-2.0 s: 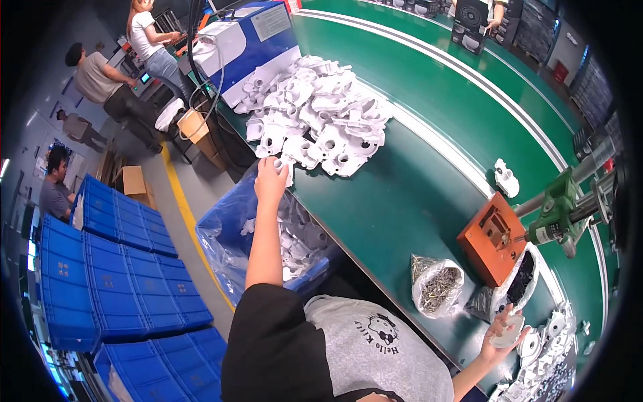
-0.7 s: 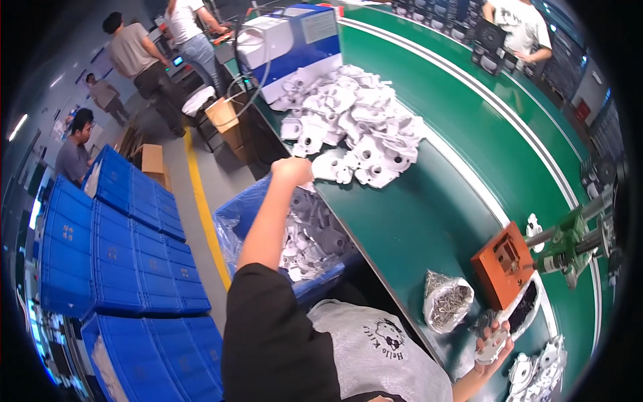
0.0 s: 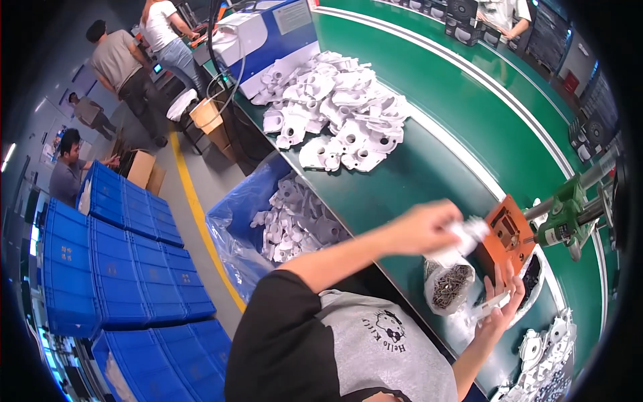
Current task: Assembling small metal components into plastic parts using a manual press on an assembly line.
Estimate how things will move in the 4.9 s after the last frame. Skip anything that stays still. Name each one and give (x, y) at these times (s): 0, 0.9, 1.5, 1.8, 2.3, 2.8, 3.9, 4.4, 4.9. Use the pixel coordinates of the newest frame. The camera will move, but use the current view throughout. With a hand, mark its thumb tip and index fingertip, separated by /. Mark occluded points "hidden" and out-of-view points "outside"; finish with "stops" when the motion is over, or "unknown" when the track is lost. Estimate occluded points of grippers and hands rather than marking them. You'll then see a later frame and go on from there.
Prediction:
white plastic housing: (464, 237) (485, 280) (511, 237) stops
white plastic cover plate: (492, 305) (489, 284) hidden hidden hidden hidden hidden hidden hidden
left hand: (450, 237)/(451, 218) (473, 293)/(474, 276) (498, 238)/(506, 236) (499, 240)/(501, 233) (497, 248)/(501, 239) (496, 248)/(502, 238) (499, 250)/(504, 238) stops
right hand: (500, 306)/(515, 273) (474, 291)/(499, 273) (529, 318)/(533, 314) (516, 295)/(519, 293) (519, 280)/(522, 280) (522, 285)/(526, 283) (517, 258)/(523, 255) (444, 293)/(448, 286) (446, 293)/(449, 288)

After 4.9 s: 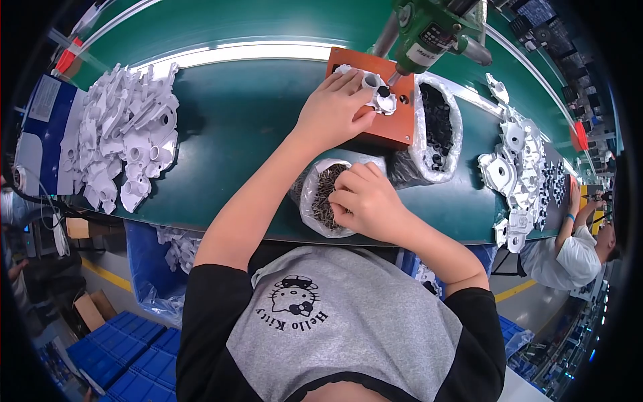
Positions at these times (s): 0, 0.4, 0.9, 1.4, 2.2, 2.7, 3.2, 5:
white plastic housing: (372, 88) (371, 88) (370, 88) (370, 88) (408, 95) (371, 89) (356, 89) (308, 5)
white plastic housing: (134, 193) (134, 193) (134, 193) (134, 193) (134, 193) (134, 193) (134, 193) (137, 175)
white plastic cover plate: (495, 173) (495, 173) (495, 173) (495, 173) (495, 173) (495, 173) (495, 173) (489, 141)
metal press lever: (483, 16) (483, 16) (483, 16) (483, 16) (528, 31) (492, 123) (483, 22) hidden
small metal pin: hidden (400, 98) (391, 91) (386, 88) hidden hidden hidden hidden
left hand: (369, 112)/(369, 92) (369, 111)/(365, 95) (368, 111)/(362, 95) (367, 111)/(364, 93) (379, 115)/(376, 99) (367, 113)/(365, 97) (357, 109)/(349, 74) (147, 178)/(133, 175)
right hand: (341, 205)/(338, 199) (408, 99)/(407, 97) (396, 87)/(395, 91) (389, 89)/(388, 77) unknown

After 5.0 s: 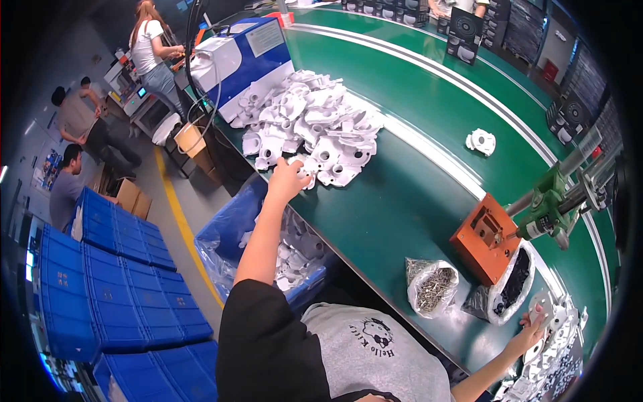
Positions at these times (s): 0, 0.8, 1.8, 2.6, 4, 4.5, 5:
white plastic housing: (304, 169) (437, 265) (451, 272) (492, 243) (496, 235) stops
white plastic cover plate: (540, 310) (458, 262) (450, 271) hidden hidden hidden hidden
left hand: (308, 177)/(298, 165) (440, 246)/(447, 245) (442, 250)/(447, 251) (460, 242)/(469, 235) (480, 241)/(487, 233) stops
right hand: (542, 315)/(541, 307) (464, 271)/(455, 250) (459, 277)/(464, 270) (497, 294)/(506, 288) (501, 241)/(503, 236) (492, 252)/(498, 243) (436, 296)/(436, 285)

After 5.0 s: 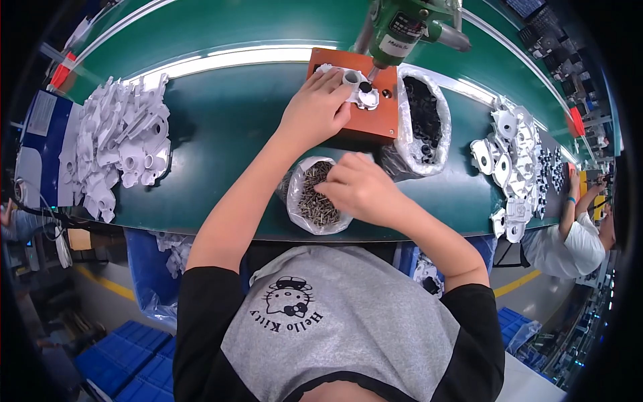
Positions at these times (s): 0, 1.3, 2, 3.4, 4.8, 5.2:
white plastic housing: (353, 84) (354, 85) (356, 87) (340, 85) (291, 26) (285, 18)
white plastic cover plate: (482, 157) (482, 157) (482, 157) (482, 157) (470, 154) (470, 164)
metal press lever: (457, 14) (457, 14) (457, 14) (478, 81) (459, 4) (459, 4)
small metal pin: hidden (375, 96) (371, 83) hidden hidden hidden
left hand: (344, 102)/(349, 85) (345, 103)/(348, 85) (345, 103)/(348, 85) (340, 103)/(342, 90) (299, 31)/(286, 18) (157, 112)/(138, 104)
right hand: (336, 197)/(324, 188) (378, 101)/(380, 102) (370, 82)/(371, 77) (503, 157)/(509, 130) (465, 172)/(470, 160) (470, 176)/(474, 180)

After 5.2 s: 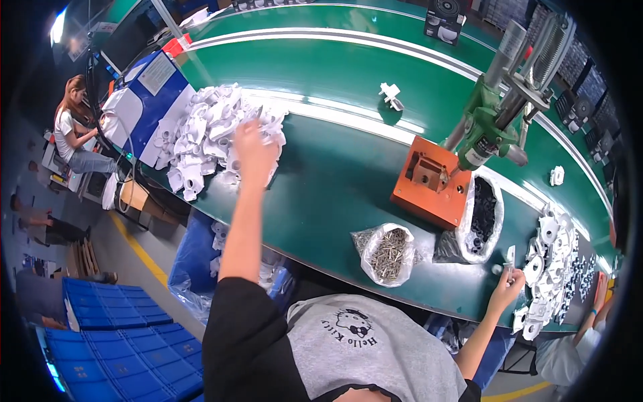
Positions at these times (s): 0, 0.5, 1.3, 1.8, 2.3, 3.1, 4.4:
white plastic housing: (235, 165) (233, 161) (405, 247) (408, 249) (426, 250) (447, 179) (437, 175)
white plastic cover plate: (509, 261) (455, 238) (408, 248) (408, 249) (421, 230) hidden hidden
left hand: (278, 137)/(264, 122) (230, 164)/(218, 163) (396, 248)/(397, 240) (401, 248)/(399, 242) (398, 278)/(413, 249) (423, 181)/(432, 174) (429, 190)/(428, 180)
right hand: (507, 273)/(509, 276) (469, 239)/(470, 226) (406, 248)/(396, 237) (413, 248)/(402, 233) (419, 246)/(398, 246) (474, 243)/(480, 239) (448, 184)/(449, 178)

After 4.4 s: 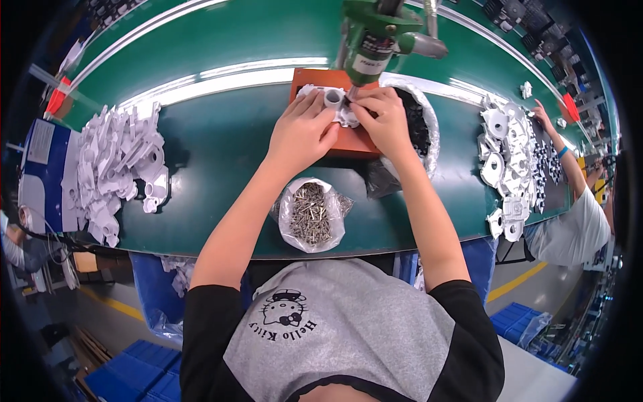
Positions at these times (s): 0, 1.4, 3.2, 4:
small metal pin: hidden hidden (316, 190) (358, 99)
right hand: (355, 108)/(355, 101) (326, 209)/(322, 204) (322, 193)/(321, 188) (360, 96)/(354, 93)

